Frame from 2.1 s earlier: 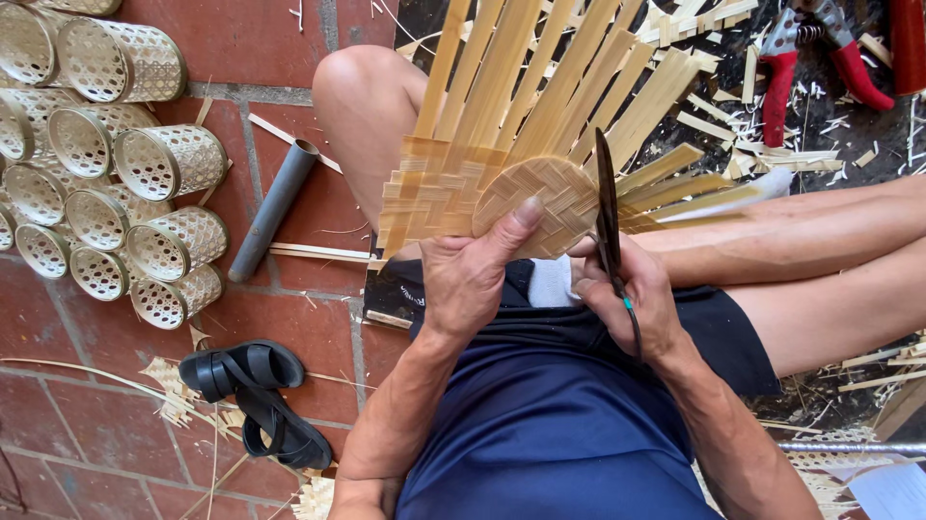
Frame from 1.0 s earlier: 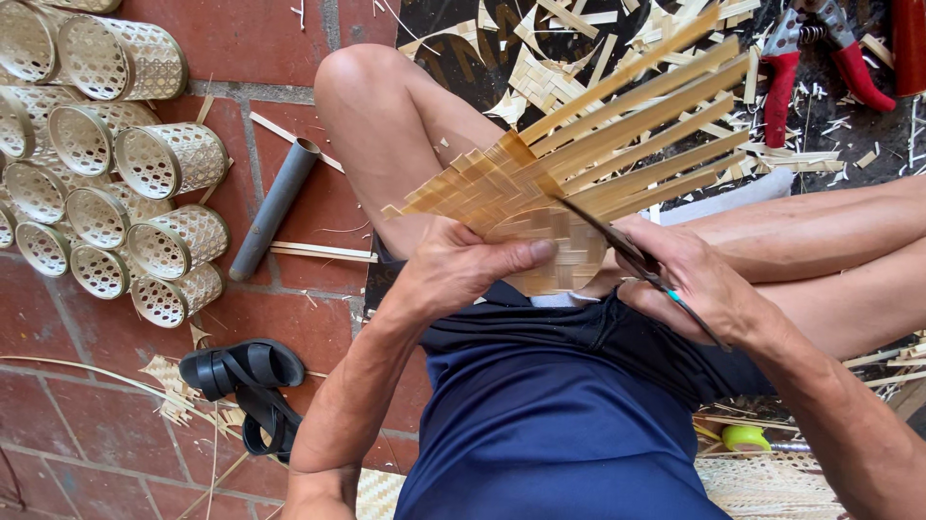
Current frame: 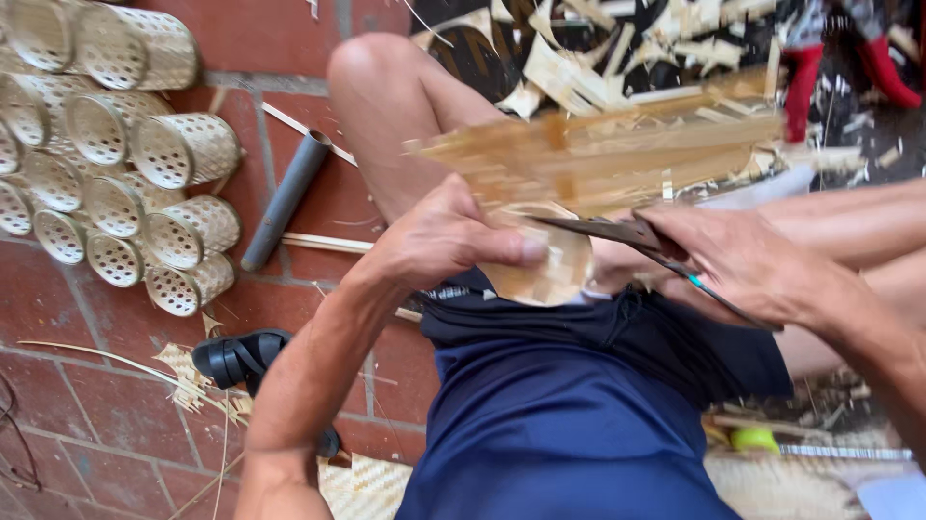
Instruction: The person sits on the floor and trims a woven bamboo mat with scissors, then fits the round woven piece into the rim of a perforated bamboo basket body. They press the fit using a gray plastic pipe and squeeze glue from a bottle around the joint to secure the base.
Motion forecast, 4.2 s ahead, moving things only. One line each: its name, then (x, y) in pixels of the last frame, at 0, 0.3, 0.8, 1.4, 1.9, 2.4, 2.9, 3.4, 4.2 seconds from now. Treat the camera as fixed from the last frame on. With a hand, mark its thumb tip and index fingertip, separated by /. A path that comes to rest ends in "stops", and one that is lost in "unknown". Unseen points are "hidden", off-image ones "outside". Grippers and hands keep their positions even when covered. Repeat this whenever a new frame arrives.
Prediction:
large black scissors: (637, 238) (727, 205) (790, 167) (658, 178) (592, 182) (600, 178) (609, 198) (609, 202) (626, 207)
woven bamboo mat with loose strips: (564, 162) (468, 74) (753, 35) outside (647, 40) (644, 44) (685, 104) (679, 123) (712, 163)
round woven bamboo template disc: (535, 254) (478, 192) (596, 141) (516, 70) (525, 121) (522, 132) (534, 158) (522, 168) (540, 187)
left hand: (529, 247)/(551, 206) (479, 189)/(486, 147) (519, 187)/(603, 113) (526, 68)/(498, 32) (533, 129)/(527, 101) (533, 140)/(531, 117) (545, 166)/(554, 141) (532, 183)/(529, 131) (552, 204)/(563, 171)
right hand: (664, 287)/(633, 227) (625, 250)/(635, 205) (636, 174)/(642, 162) (608, 221)/(592, 200) (569, 247)/(563, 211) (563, 244)/(565, 236) (570, 260)/(579, 249) (588, 275)/(572, 243) (622, 267)/(606, 239)

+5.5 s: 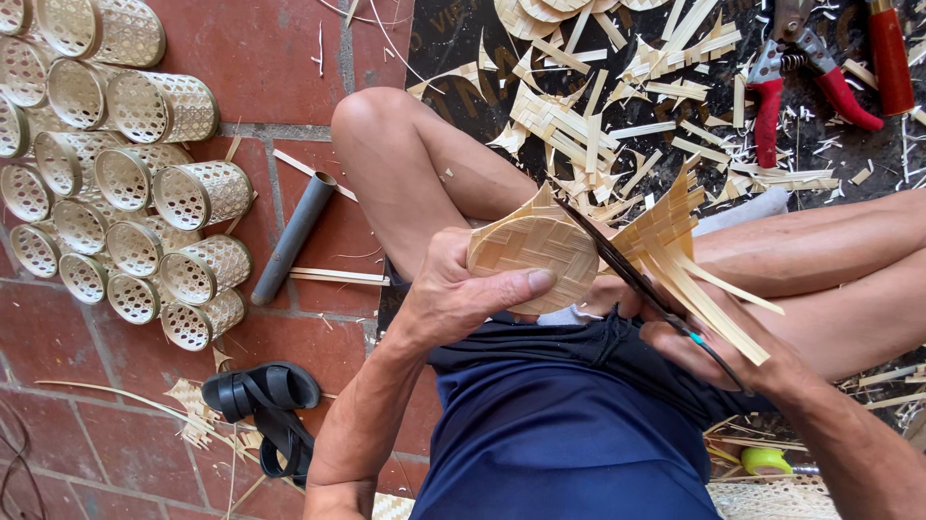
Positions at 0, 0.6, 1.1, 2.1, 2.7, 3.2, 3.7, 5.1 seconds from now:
large black scissors: (637, 279) (633, 280) (628, 285) (685, 179) (605, 231) (597, 236) (608, 263) (658, 179)
woven bamboo mat with loose strips: (673, 246) (652, 119) stops
round woven bamboo template disc: (535, 263) (542, 279) (537, 293) (545, 241) (513, 208) (522, 213) (527, 243) (551, 229)
left hand: (541, 278)/(556, 263) (554, 297)/(573, 277) (544, 315)/(552, 299) (515, 263)/(556, 228) (523, 204)/(528, 184) (530, 215)/(532, 191) (544, 249)/(551, 220) (572, 232)/(581, 206)
right hand: (670, 303)/(639, 294) (654, 329)/(614, 294) (647, 327)/(611, 286) (586, 246)/(589, 229) (570, 278)/(573, 230) (567, 293)/(578, 280) (594, 307)/(581, 268) (632, 234)/(633, 213)

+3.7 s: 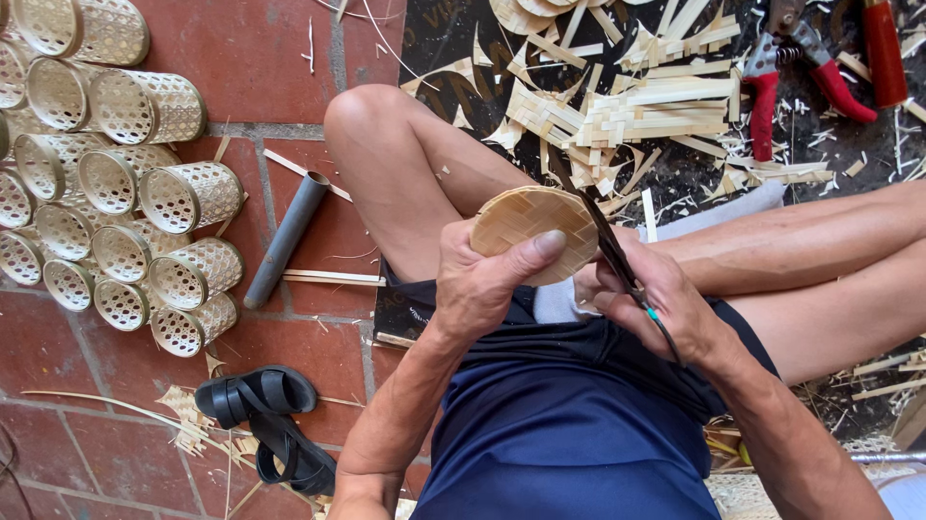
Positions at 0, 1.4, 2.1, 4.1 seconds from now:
large black scissors: (613, 253) (662, 167) outside outside
round woven bamboo template disc: (534, 234) (556, 220) (829, 104) outside
left hand: (552, 239)/(558, 210) (579, 222)/(585, 196) outside outside
right hand: (600, 297)/(587, 258) (637, 223)/(637, 202) (869, 126)/(872, 119) outside

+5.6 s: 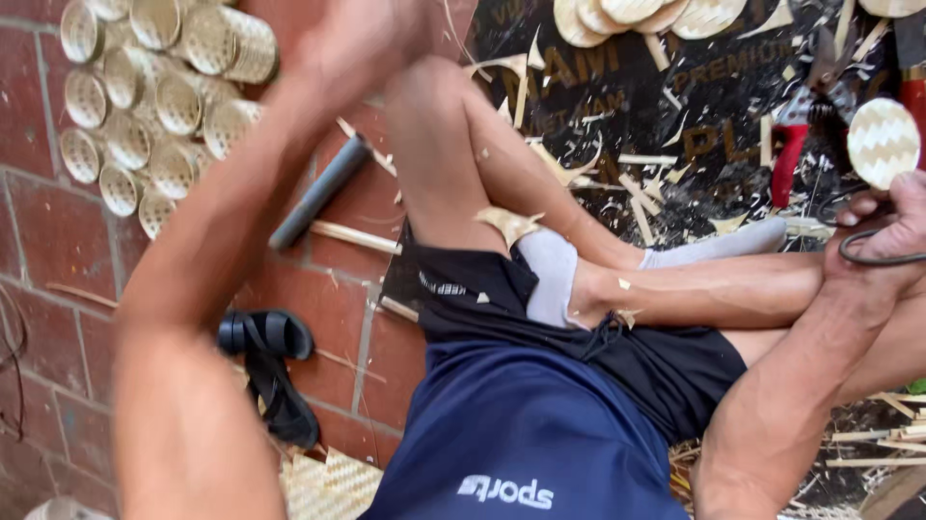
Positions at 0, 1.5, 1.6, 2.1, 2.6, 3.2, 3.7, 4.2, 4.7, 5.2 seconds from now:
large black scissors: (886, 246) outside outside hidden hidden hidden hidden hidden hidden hidden
round woven bamboo template disc: (883, 142) (890, 515) (886, 515) hidden hidden hidden hidden hidden hidden hidden
stack of woven bamboo discs: (637, 14) (637, 14) (637, 14) (637, 14) (637, 14) (581, 0) (589, 51) (608, 23) outside (710, 44)
left hand: (416, 40)/(409, 6) (520, 157)/(511, 134) (528, 162)/(520, 141) (521, 170)/(512, 141) (542, 84)/(512, 20) outside outside outside outside (533, 2)/outside
right hand: (913, 164)/(907, 162) outside outside outside outside outside (528, 5)/outside outside outside (742, 1)/outside

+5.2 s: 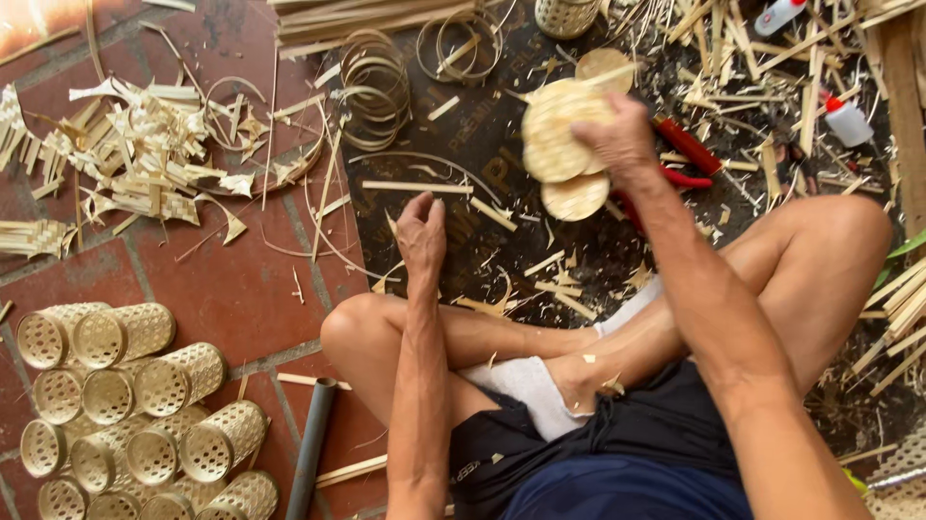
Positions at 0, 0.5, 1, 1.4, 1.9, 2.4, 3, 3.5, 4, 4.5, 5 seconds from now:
stack of woven bamboo discs: (567, 140) outside (697, 39) stops
perforated bamboo basket body: (567, 14) (567, 14) (567, 57) (588, 207) (584, 215) (565, 268) (594, 254) (610, 241) (601, 253) (600, 259) (591, 260)
round woven bamboo base disc: hidden hidden hidden hidden (672, 25) (662, 189) (712, 178) outside outside outside (680, 274)
left hand: (438, 196)/(429, 186) (575, 378)/(581, 329) (533, 296)/(530, 279) (540, 217)/(524, 205) (558, 219)/(548, 209) (535, 293)/(523, 275) (560, 265)/(557, 257) (578, 256)/(572, 245) (568, 276)/(562, 263) (562, 283)/(559, 270) (552, 283)/(542, 267)
right hand: (573, 123)/(583, 99) outside (618, 63)/(608, 62) (646, 58)/(648, 67) (681, 28)/(683, 44) (700, 185)/(696, 186) (741, 173)/(734, 174) outside outside outside (715, 294)/(705, 278)

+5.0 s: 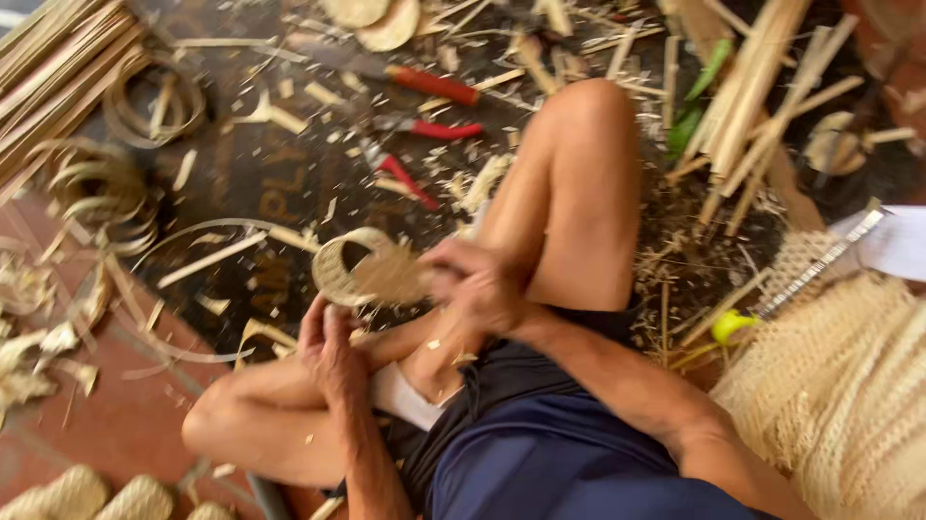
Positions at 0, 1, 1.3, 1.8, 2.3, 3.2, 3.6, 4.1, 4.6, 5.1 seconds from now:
perforated bamboo basket body: (357, 269) (354, 252) (346, 248) (338, 238) (331, 243) (337, 246) (341, 249) (338, 247) (349, 254) (352, 253)
round woven bamboo base disc: (391, 274) (343, 257) (367, 204) (397, 165) (361, 240) (338, 244) (341, 246) (334, 247) (349, 248) (353, 251)
left hand: (332, 309)/(324, 292) (339, 281)/(322, 264) (321, 281)/(309, 262) (308, 221)/(297, 214) (330, 284)/(317, 270) (327, 266)/(324, 270) (338, 268)/(311, 244) (330, 267)/(307, 246) (334, 273)/(320, 252) (333, 274)/(324, 252)
right hand: (433, 275)/(424, 261) (367, 244)/(360, 230) (394, 201)/(389, 186) (424, 167)/(421, 154) (384, 230)/(380, 219) (356, 223)/(363, 222) (350, 230)/(349, 214) (337, 234)/(337, 227) (357, 227)/(356, 219) (362, 233)/(361, 225)

